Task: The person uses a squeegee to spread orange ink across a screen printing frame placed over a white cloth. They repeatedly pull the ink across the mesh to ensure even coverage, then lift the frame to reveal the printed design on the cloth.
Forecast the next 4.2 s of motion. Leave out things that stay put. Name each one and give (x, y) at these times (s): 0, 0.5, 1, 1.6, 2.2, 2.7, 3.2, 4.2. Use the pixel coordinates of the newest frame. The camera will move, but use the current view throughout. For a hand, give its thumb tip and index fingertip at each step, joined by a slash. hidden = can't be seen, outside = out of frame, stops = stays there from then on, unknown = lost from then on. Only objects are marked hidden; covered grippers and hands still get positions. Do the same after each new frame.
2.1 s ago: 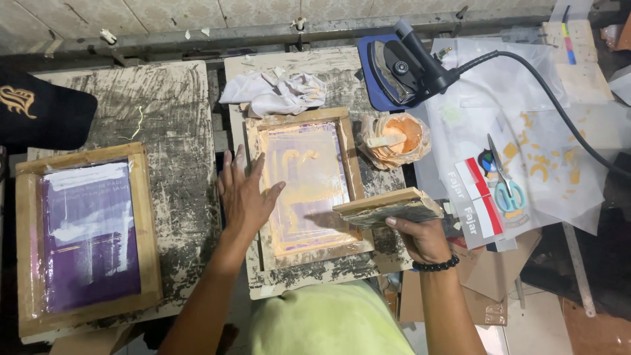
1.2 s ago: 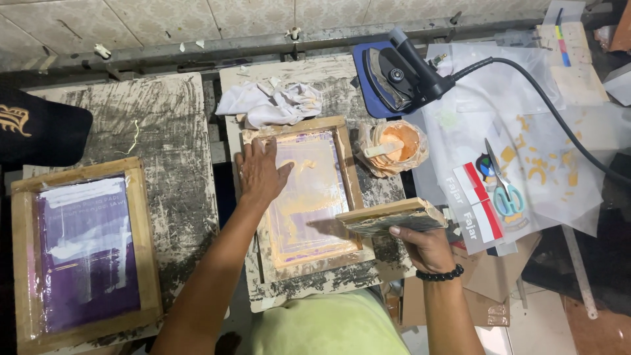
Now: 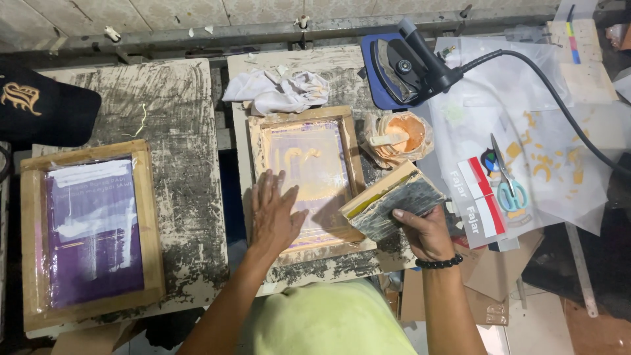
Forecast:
wooden squeegee: (392, 201) (401, 205) (409, 208) (412, 213) (401, 211) (355, 199) (358, 208) (372, 206)
left hand: (305, 209)/(295, 190) (339, 197)/(321, 165) (312, 190)/(270, 138) (305, 183)/(243, 139) (300, 174)/(262, 124) (284, 186)/(280, 183) (280, 149)/(265, 140) (287, 86)/(292, 90)
right hand: (393, 210)/(406, 189) (403, 215)/(415, 193) (414, 220)/(424, 199) (416, 224)/(424, 203) (404, 221)/(413, 202) (353, 195)/(364, 184) (353, 206)/(366, 192) (375, 200)/(380, 184)

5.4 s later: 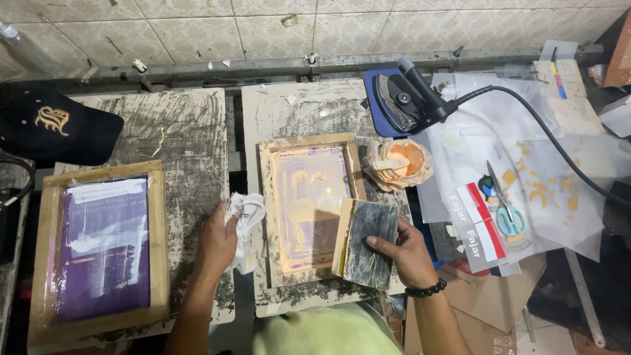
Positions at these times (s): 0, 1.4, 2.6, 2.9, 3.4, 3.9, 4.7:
wooden squeegee: (366, 244) (315, 159) (321, 154) (323, 159) (323, 167) (321, 181) (325, 191)
white rag: (245, 221) (255, 231) (255, 231) (255, 231) (253, 232) (252, 233) (259, 232)
left hand: (235, 216)/(230, 207) (274, 222)/(270, 219) (280, 225)/(275, 217) (278, 224)/(275, 214) (281, 220)/(278, 223) (274, 233)/(273, 221) (272, 234)/(270, 225)
right hand: (366, 241)/(375, 225) (318, 167)/(306, 151) (318, 160)/(306, 148) (318, 162)/(311, 163) (317, 170)/(310, 171) (317, 185)/(306, 178) (320, 196)/(314, 196)

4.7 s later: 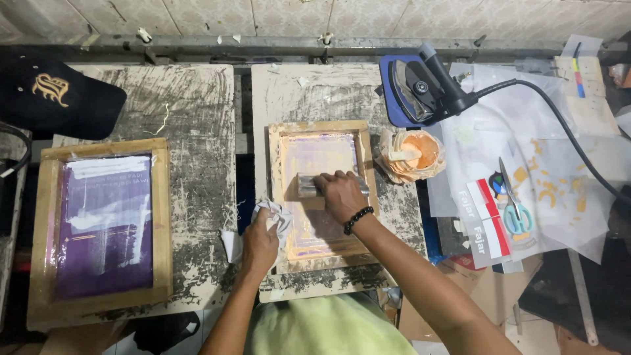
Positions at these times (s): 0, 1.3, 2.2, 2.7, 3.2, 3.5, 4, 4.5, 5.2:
wooden squeegee: (332, 185) (332, 196) (335, 166) (336, 171) (328, 192) (329, 172) (330, 158) (325, 180) (331, 188)
white rag: (264, 225) (261, 230) (257, 235) stops
left hand: (277, 227)/(276, 218) (281, 220)/(278, 222) (274, 224)/(270, 230) (283, 238)/(276, 230) stops
right hand: (326, 191)/(320, 190) (326, 198)/(325, 201) (331, 175)/(326, 165) (331, 173)/(326, 175) (324, 198)/(319, 197) (322, 177)/(312, 170) (323, 163)/(321, 162) (319, 182)/(319, 185) (328, 193)/(323, 193)

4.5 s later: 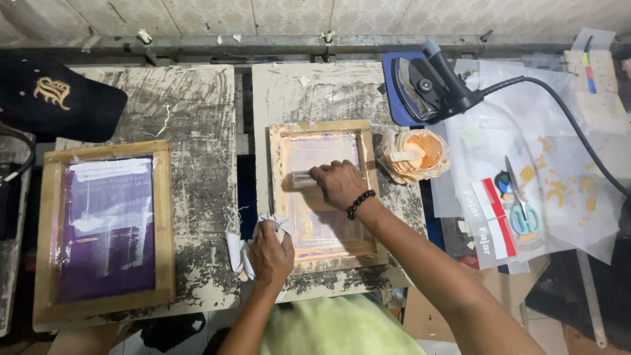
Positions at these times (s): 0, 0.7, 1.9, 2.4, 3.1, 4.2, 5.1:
wooden squeegee: (327, 178) (335, 187) (333, 199) (334, 169) (337, 192) (337, 200) (333, 202)
white rag: (260, 239) (260, 237) (259, 237) (257, 239) (258, 237) (286, 76) (292, 106)
left hand: (284, 234)/(277, 227) (284, 233)/(280, 230) (287, 230)/(281, 229) (287, 231)/(279, 228) (287, 231)/(280, 227) (302, 76)/(295, 54) (280, 234)/(273, 220)
right hand: (321, 180)/(321, 184) (331, 192)/(326, 192) (321, 198)/(315, 196) (328, 171)/(326, 169) (324, 190)/(317, 188) (324, 205)/(316, 201) (326, 203)/(321, 202)

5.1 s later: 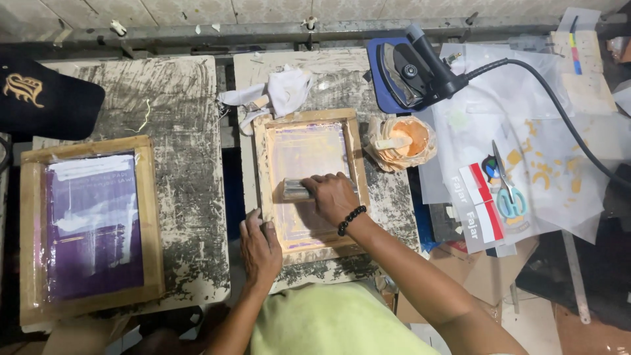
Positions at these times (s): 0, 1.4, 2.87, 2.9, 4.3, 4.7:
wooden squeegee: (317, 189) (367, 193) (367, 193) (367, 193) (341, 189) (319, 159)
left hand: (267, 225)/(260, 210) (277, 245)/(260, 235) (263, 231)/(257, 222) (264, 231)/(257, 223) (266, 237)/(268, 224) (270, 235)/(268, 220)
right hand: (314, 192)/(309, 192) (377, 240)/(368, 238) (393, 223)/(391, 209) (393, 223)/(391, 209) (346, 190)/(362, 188) (333, 166)/(317, 157)

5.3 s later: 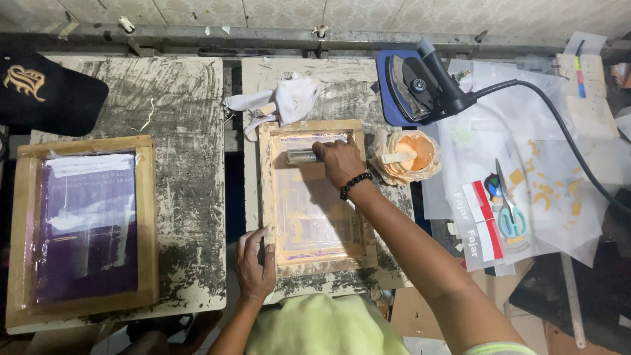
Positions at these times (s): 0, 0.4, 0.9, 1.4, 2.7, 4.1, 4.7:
wooden squeegee: (321, 155) (323, 194) (323, 183) (318, 194) (325, 206) (321, 202) (317, 173)
right hand: (329, 156)/(319, 155) (332, 198)/(317, 188) (332, 184)/(314, 176) (327, 201)/(320, 202) (340, 204)/(318, 201) (327, 201)/(317, 198) (328, 178)/(323, 179)

